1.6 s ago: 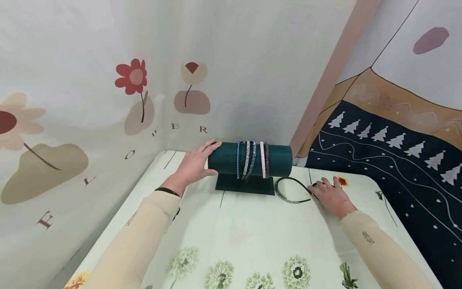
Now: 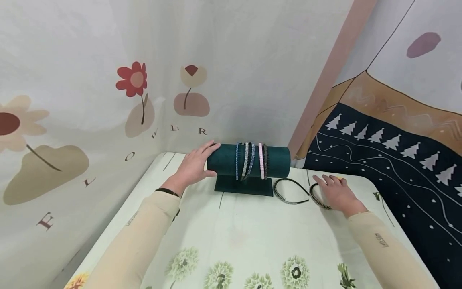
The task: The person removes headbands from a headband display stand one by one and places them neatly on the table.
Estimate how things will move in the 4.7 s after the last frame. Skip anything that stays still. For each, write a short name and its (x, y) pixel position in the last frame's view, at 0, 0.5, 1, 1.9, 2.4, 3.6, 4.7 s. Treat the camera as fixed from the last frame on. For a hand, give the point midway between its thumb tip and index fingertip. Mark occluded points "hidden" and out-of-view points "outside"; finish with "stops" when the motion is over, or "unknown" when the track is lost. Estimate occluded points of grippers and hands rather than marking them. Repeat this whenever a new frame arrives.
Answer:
right hand: (317, 186) (311, 174) (307, 157) (265, 158) (258, 161) (256, 162) (261, 161)

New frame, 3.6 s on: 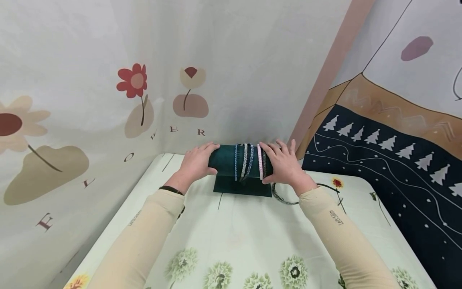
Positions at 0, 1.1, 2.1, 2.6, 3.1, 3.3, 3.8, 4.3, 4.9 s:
dark brown toothed headband: (264, 162) (269, 161) (273, 162) (275, 162) (276, 162) (277, 162) (278, 162) stops
right hand: (255, 163) (260, 162) (264, 162) (265, 163) (267, 163) stops

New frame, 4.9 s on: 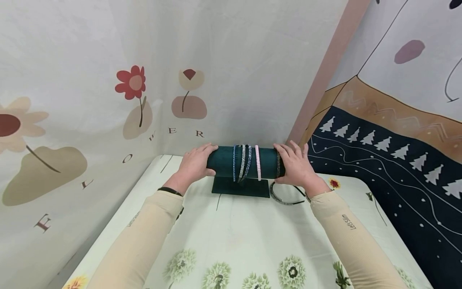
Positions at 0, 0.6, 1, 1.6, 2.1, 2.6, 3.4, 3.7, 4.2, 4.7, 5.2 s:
dark brown toothed headband: (279, 163) (280, 163) (282, 163) (285, 164) (288, 164) (292, 165) (311, 171) (321, 173) (340, 180) (347, 185) (351, 187)

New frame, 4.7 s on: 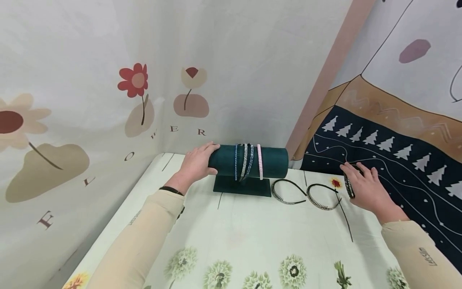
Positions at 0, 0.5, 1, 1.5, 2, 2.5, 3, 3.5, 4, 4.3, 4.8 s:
dark brown toothed headband: (349, 185) (353, 187) (352, 192) (351, 194) (351, 195) (351, 195) (351, 196) (350, 197) stops
right hand: (342, 183) (348, 182) (347, 187) (347, 192) (346, 193) (345, 195) (347, 197) (346, 197) (349, 198) stops

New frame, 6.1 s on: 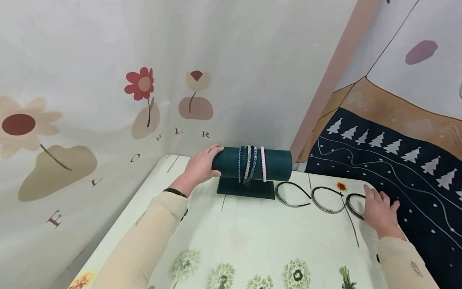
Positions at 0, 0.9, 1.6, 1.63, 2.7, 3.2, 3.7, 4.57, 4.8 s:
right hand: (363, 196) (342, 162) (295, 151) (293, 152) (260, 162) unknown

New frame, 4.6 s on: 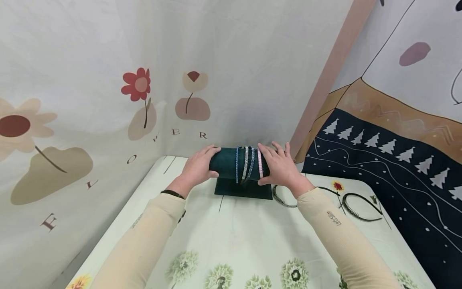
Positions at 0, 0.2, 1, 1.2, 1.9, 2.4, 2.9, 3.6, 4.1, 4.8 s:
pink headband: (260, 164) (260, 164) (261, 164) (261, 164) (262, 165) (262, 164) (262, 164) (262, 164) (269, 164) (279, 164)
right hand: (252, 164) (252, 164) (252, 164) (252, 164) (253, 164) (252, 164) (253, 163) (254, 164) (259, 164) (270, 165)

